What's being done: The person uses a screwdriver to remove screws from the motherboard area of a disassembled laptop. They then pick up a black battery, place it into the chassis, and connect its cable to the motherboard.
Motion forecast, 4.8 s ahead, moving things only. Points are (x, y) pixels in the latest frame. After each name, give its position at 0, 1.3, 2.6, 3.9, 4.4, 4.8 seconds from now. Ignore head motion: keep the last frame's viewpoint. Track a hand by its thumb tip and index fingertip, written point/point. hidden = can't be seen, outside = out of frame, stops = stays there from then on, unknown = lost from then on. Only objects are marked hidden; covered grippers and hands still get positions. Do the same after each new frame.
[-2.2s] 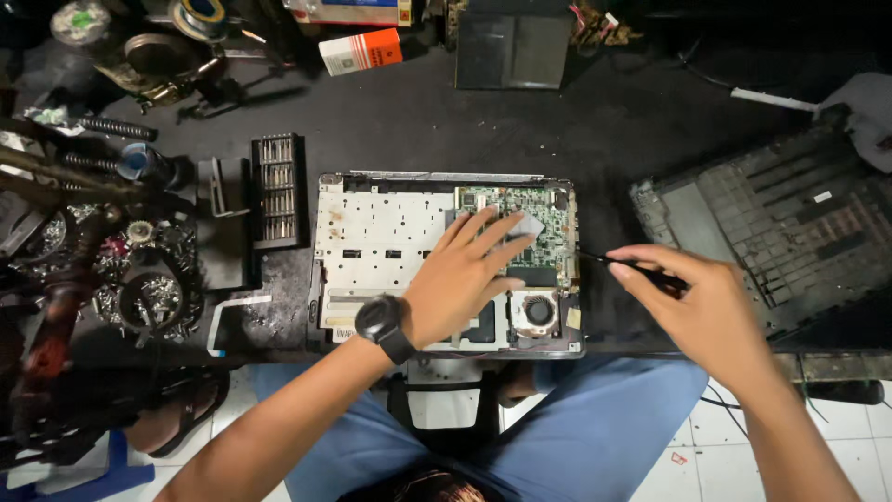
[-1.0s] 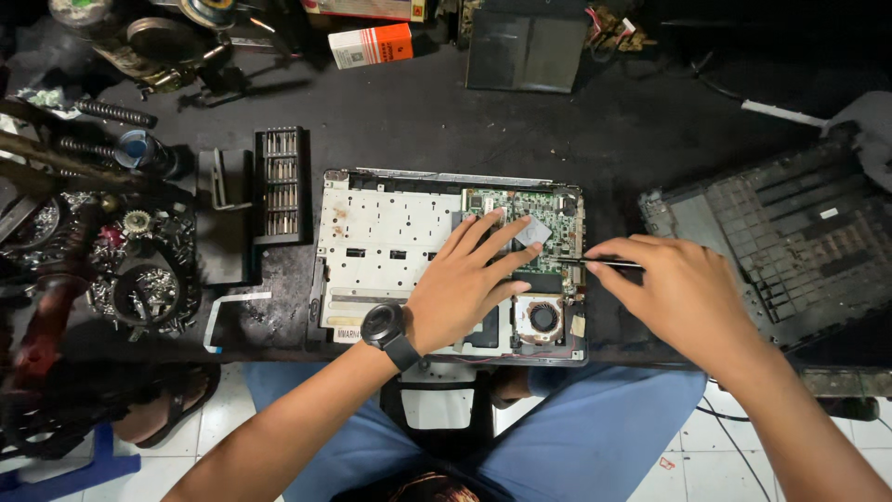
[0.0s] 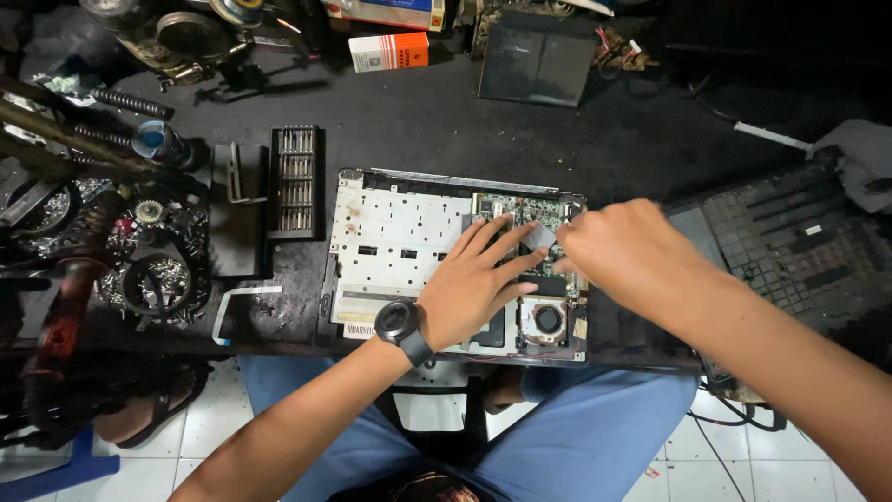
black precision screwdriver: (560, 240) (556, 242) hidden (611, 406) stops
left hand: (536, 285)/(539, 257) (534, 285)/(535, 260) (535, 288)/(536, 261) (451, 124)/(445, 127) (451, 123)/(438, 124) (442, 116)/(430, 118)
right hand: (577, 263)/(582, 252) (574, 269)/(571, 249) (573, 253)/(581, 260) (602, 401)/(602, 399) (593, 399)/(594, 398) (600, 403)/(599, 402)

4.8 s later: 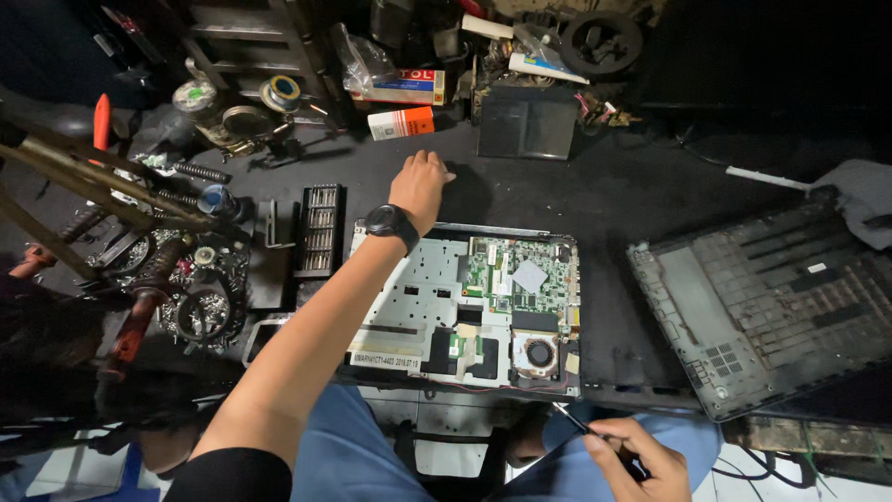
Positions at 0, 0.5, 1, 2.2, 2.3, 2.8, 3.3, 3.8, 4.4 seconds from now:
black precision screwdriver: (602, 442) (575, 409) (540, 426) (526, 456) (527, 463) (538, 486) (537, 485) (539, 485) (521, 481)
left hand: (449, 173)/(439, 175) (508, 317)/(508, 273) (494, 376)/(486, 342) (465, 423)/(461, 390) (457, 422)/(459, 392) (463, 429)/(445, 387) (469, 428)/(449, 404) (459, 429)/(429, 386) (444, 441)/(450, 422)
right hand: (591, 436)/(591, 435) (581, 423)/(569, 388) (552, 433)/(534, 401) (555, 473)/(528, 429) (558, 478)/(531, 440) (566, 499)/outside (567, 490)/(547, 466) outside (554, 497)/(523, 458)

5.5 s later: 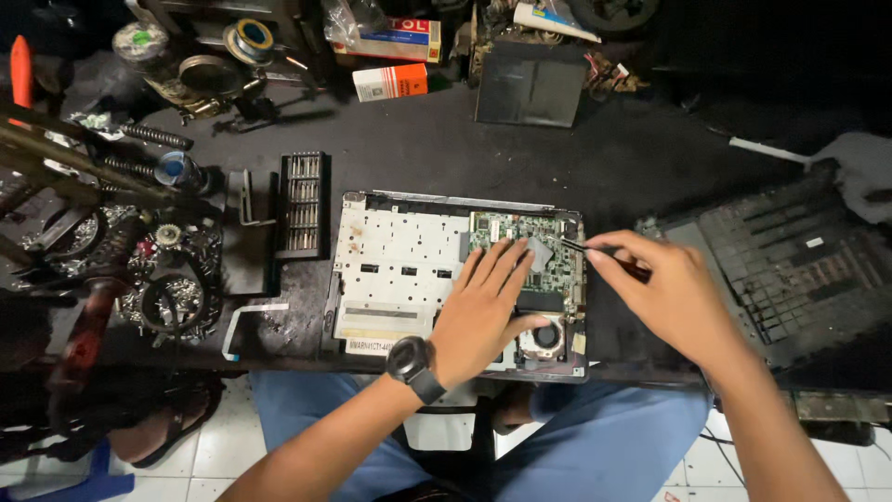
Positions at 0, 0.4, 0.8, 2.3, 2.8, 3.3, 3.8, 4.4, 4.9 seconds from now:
black precision screwdriver: (613, 258) (584, 238) (575, 233) (567, 227) stops
right hand: (596, 260)/(586, 255) (567, 237)/(564, 228) (559, 232)/(558, 225) (552, 227)/(556, 220) (551, 228)/(558, 221) (553, 227)/(559, 220) (550, 228)/(559, 220) stops

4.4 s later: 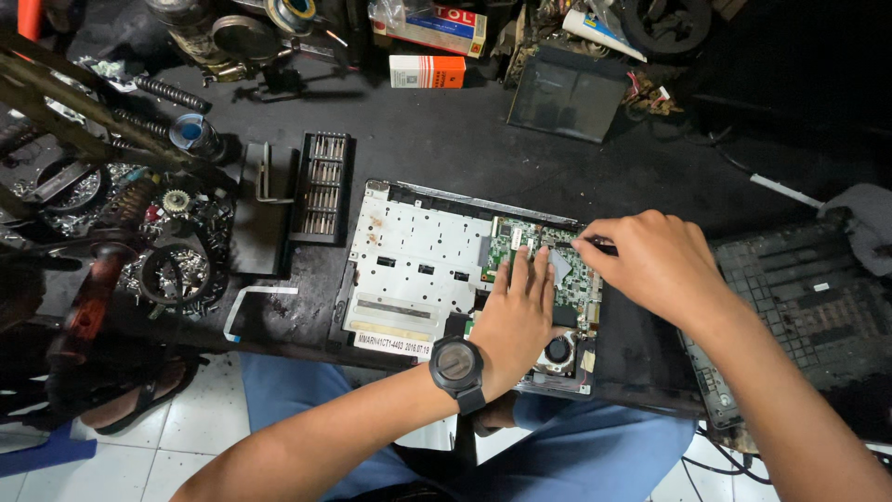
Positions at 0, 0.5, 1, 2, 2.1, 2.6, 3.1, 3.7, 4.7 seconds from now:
black precision screwdriver: (601, 247) (598, 243) (547, 237) (558, 229) (560, 237) (561, 234) (557, 228) (554, 228) (552, 236)
left hand: (562, 331)/(548, 268) (563, 331)/(548, 268) (564, 330)/(549, 268) (558, 322)/(550, 271) (561, 325)/(550, 270) (553, 309)/(551, 271) (560, 322)/(550, 271) (560, 327)/(549, 270) (566, 333)/(548, 271)
right hand: (584, 248)/(592, 239) (579, 244)/(587, 237) (572, 230)/(577, 245) (553, 249)/(576, 228) (561, 249)/(568, 227) (566, 247)/(573, 229) (556, 254)/(573, 226) (558, 250)/(574, 224) (561, 258)/(570, 234)

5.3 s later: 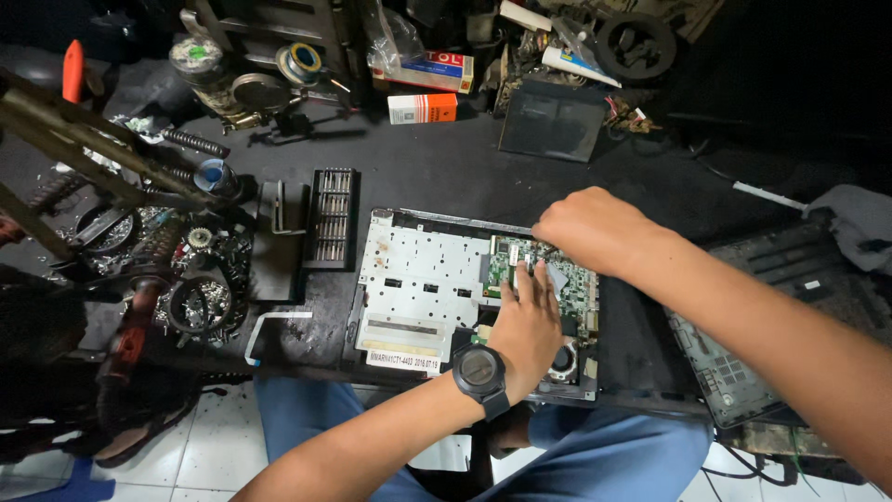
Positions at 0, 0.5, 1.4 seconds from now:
black precision screwdriver: (544, 244) (542, 244) (546, 448)
left hand: (566, 341)/(548, 283) (566, 340)/(547, 285) (451, 449)/(465, 487)
right hand: (559, 251)/(565, 246) (552, 255)/(562, 243) (542, 452)/(528, 446)

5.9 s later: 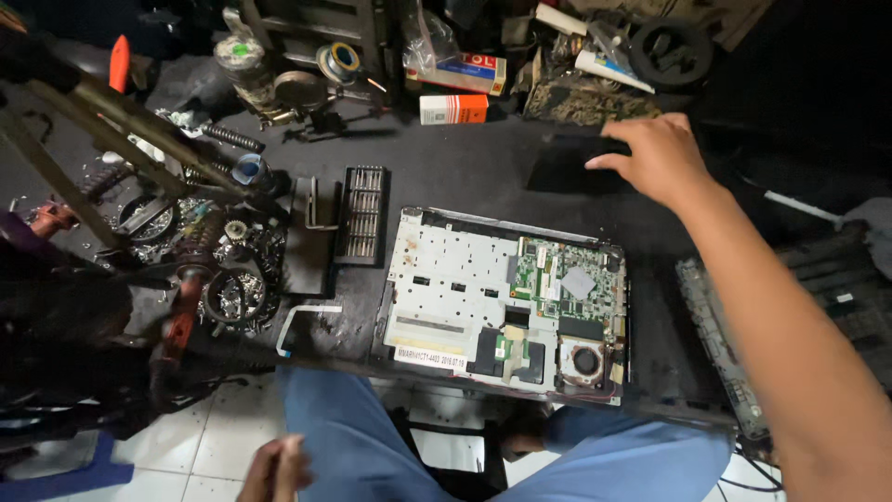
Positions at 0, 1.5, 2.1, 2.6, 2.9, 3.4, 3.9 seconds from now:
flat black laptop battery: (580, 163) (440, 316) (440, 322) (445, 317) stops
left hand: (288, 448)/(303, 439) (398, 380)/(370, 348) (386, 363)/(381, 323) (417, 369)/(388, 307) (416, 369)/(389, 307) (422, 369)/(394, 304) (423, 369)/(393, 307)
right hand: (590, 164)/(600, 133) (446, 314)/(456, 277) (530, 283)/(534, 267) (459, 381)/(491, 339) (472, 367)/(491, 336) (479, 372)/(497, 336) (487, 359)/(501, 326)

